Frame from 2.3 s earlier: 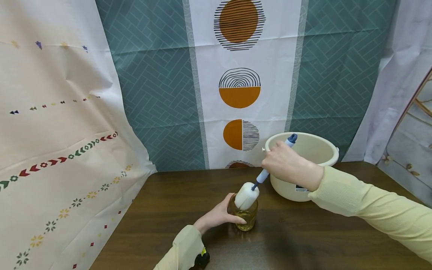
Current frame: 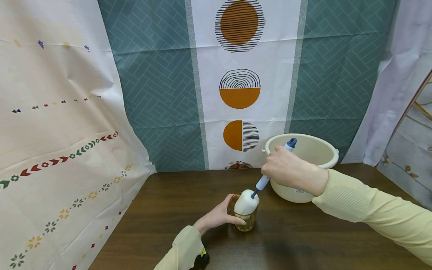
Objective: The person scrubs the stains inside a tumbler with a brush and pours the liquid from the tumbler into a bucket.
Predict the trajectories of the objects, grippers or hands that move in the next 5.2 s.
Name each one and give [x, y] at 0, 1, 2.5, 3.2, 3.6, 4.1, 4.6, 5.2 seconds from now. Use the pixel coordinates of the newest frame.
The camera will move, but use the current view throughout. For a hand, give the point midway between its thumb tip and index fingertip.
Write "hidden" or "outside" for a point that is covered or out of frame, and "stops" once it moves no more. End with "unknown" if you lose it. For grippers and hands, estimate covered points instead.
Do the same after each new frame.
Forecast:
blue-handled brush with white sponge head: [263, 181] [259, 178] [257, 184] [256, 188] stops
right hand: [269, 176] [266, 170] [262, 175] [260, 177] stops

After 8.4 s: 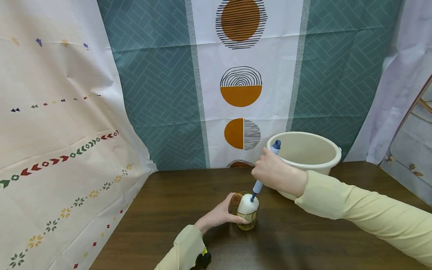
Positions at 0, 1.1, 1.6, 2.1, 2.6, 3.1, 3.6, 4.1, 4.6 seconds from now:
right hand: [262, 175] [261, 172] [260, 171] [263, 167] [265, 167] [267, 168] [269, 168] [269, 171] [266, 171]

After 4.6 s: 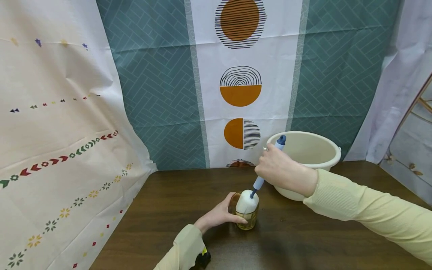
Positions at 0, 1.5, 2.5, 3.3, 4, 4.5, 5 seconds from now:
blue-handled brush with white sponge head: [259, 181] [257, 173] [263, 172] [266, 174] [266, 177] [262, 178] [260, 180]
right hand: [266, 171] [264, 164] [269, 162] [272, 166] [271, 168] [269, 169] [265, 173]

